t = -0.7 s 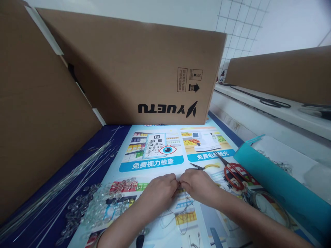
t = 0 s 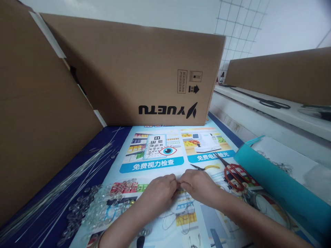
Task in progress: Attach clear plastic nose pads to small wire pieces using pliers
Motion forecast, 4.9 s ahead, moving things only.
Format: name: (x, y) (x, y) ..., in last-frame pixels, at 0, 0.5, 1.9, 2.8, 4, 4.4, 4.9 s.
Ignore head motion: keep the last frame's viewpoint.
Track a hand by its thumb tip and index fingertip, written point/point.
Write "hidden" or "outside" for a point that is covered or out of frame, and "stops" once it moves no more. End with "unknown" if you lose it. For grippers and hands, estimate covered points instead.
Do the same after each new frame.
yellow-handled pliers: (206, 170) (206, 170) (204, 171) (206, 170) (193, 184) stops
left hand: (175, 189)/(176, 190) (176, 185)/(178, 187) (176, 181)/(177, 186) stops
right hand: (184, 182)/(186, 188) (183, 179)/(180, 183) (207, 179)/(204, 163) (214, 180)/(210, 173) (193, 187)/(198, 185) stops

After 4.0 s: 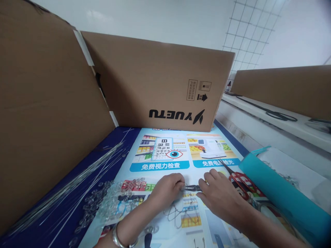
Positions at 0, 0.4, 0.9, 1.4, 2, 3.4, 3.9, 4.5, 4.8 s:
yellow-handled pliers: (200, 188) (199, 188) (198, 189) (201, 190) (200, 185) (200, 186) (202, 183) (207, 182) (212, 179)
right hand: (199, 191)/(204, 189) (198, 192)/(202, 189) (199, 192)/(203, 190) (201, 193)/(205, 191) (201, 190)/(202, 186) (199, 190)/(199, 188) (203, 188)/(201, 183) (202, 188)/(199, 179) (196, 193)/(191, 189)

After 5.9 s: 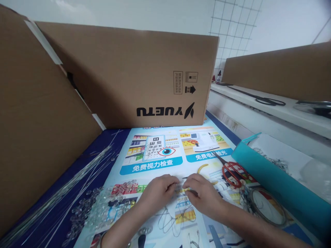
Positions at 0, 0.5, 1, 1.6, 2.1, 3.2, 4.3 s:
left hand: (173, 185)/(181, 186) (173, 185)/(180, 184) (171, 184)/(179, 183) (172, 183)/(179, 183) (172, 184)/(180, 182) (172, 182)/(179, 182) (171, 185)/(173, 188)
right hand: (190, 190)/(184, 188) (193, 209)/(177, 199) (201, 209)/(188, 210) (200, 208)/(192, 213) (191, 204)/(185, 207) (196, 194)/(190, 196) (200, 201)/(200, 204)

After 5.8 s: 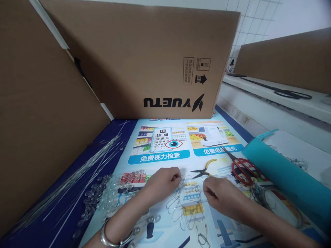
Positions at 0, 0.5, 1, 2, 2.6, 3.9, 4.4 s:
looped wire piece with clear beads: (186, 204) (186, 204) (185, 204) (189, 203) (191, 202) stops
right hand: (213, 191)/(211, 195) (209, 192)/(202, 193) (208, 193)/(202, 193) (202, 196)/(185, 201) (210, 192)/(201, 193) (207, 191)/(202, 187) (204, 186)/(197, 184)

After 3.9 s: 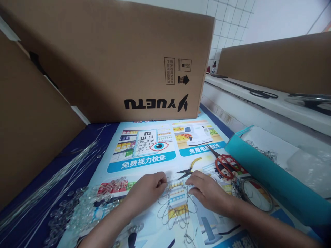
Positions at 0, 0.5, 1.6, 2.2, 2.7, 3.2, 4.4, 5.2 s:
right hand: (191, 190)/(187, 186) (188, 186)/(181, 184) (190, 185)/(182, 185) (191, 188)/(184, 190) (188, 189)/(185, 193) (190, 188)/(183, 185) (189, 188)/(183, 188) (190, 190)/(185, 187)

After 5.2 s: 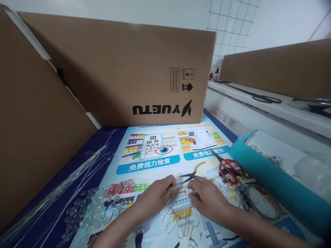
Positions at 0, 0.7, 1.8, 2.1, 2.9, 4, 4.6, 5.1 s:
looped wire piece with clear beads: (180, 210) (181, 213) (182, 214) (182, 218) (183, 219) (184, 223) (184, 224) (185, 226)
left hand: (172, 188)/(172, 192) (174, 192)/(176, 195) (178, 189)/(179, 194) (179, 189)/(180, 195) (180, 190)/(180, 196) (182, 194)/(182, 199) stops
right hand: (194, 194)/(189, 191) (191, 192)/(184, 190) (193, 194)/(188, 198) (191, 199)/(185, 200) (193, 199)/(188, 194) (194, 198)/(190, 194) (194, 199)/(192, 200) (196, 200)/(197, 204)

